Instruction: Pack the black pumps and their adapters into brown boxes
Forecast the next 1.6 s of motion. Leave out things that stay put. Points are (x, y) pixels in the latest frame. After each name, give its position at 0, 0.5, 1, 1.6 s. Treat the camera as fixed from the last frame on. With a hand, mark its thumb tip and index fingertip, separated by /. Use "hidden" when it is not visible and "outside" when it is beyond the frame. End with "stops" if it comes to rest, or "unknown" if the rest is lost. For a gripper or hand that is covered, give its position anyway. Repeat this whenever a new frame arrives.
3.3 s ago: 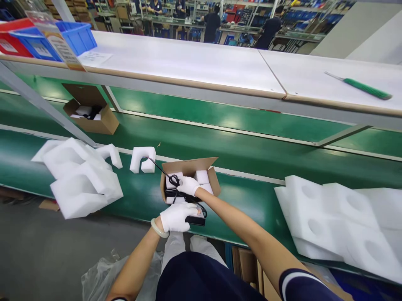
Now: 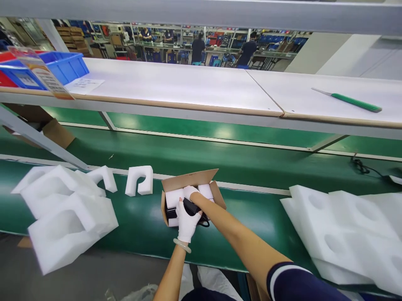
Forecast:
black power adapter with cable: (191, 207) (197, 211) (192, 200) (190, 194)
left hand: (198, 209)/(180, 195) (201, 200)/(200, 181) (195, 197)/(194, 187) (190, 211)/(192, 212)

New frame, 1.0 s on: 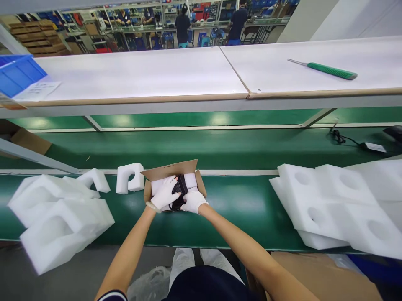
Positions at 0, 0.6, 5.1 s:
left hand: (179, 190)/(179, 180) (178, 203)/(180, 204) (372, 276)/(360, 269)
right hand: (182, 209)/(184, 203) (181, 208)/(183, 207) outside

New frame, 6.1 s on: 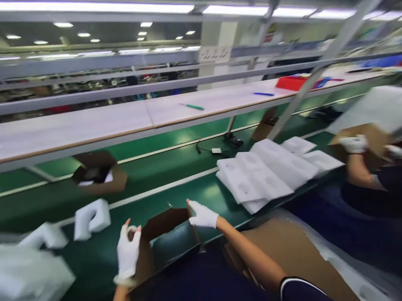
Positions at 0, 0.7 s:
brown cardboard box: (165, 242) (166, 226)
left hand: (136, 227)/(127, 219) (137, 216)/(140, 207)

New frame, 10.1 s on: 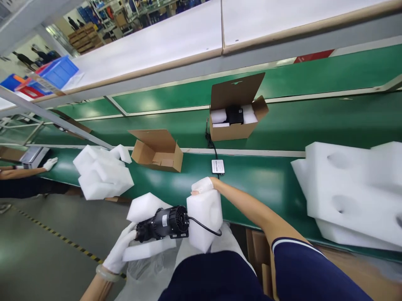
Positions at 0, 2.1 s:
black pump: (163, 224) (168, 189)
U-shaped white foam insert: (148, 224) (160, 190)
white foam end block: (204, 219) (188, 190)
left hand: (140, 227)/(143, 219) (155, 187)/(153, 182)
right hand: (188, 191)/(198, 190) (199, 184)/(197, 185)

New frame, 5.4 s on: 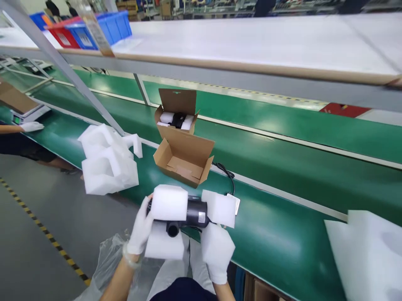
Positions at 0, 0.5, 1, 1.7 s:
black pump: (185, 213) (178, 153) (188, 154) (191, 162)
U-shaped white foam insert: (167, 219) (167, 150) (184, 147) (182, 151)
left hand: (154, 203)/(152, 194) (155, 142)/(157, 133) (174, 140)/(178, 135) (180, 161)/(185, 153)

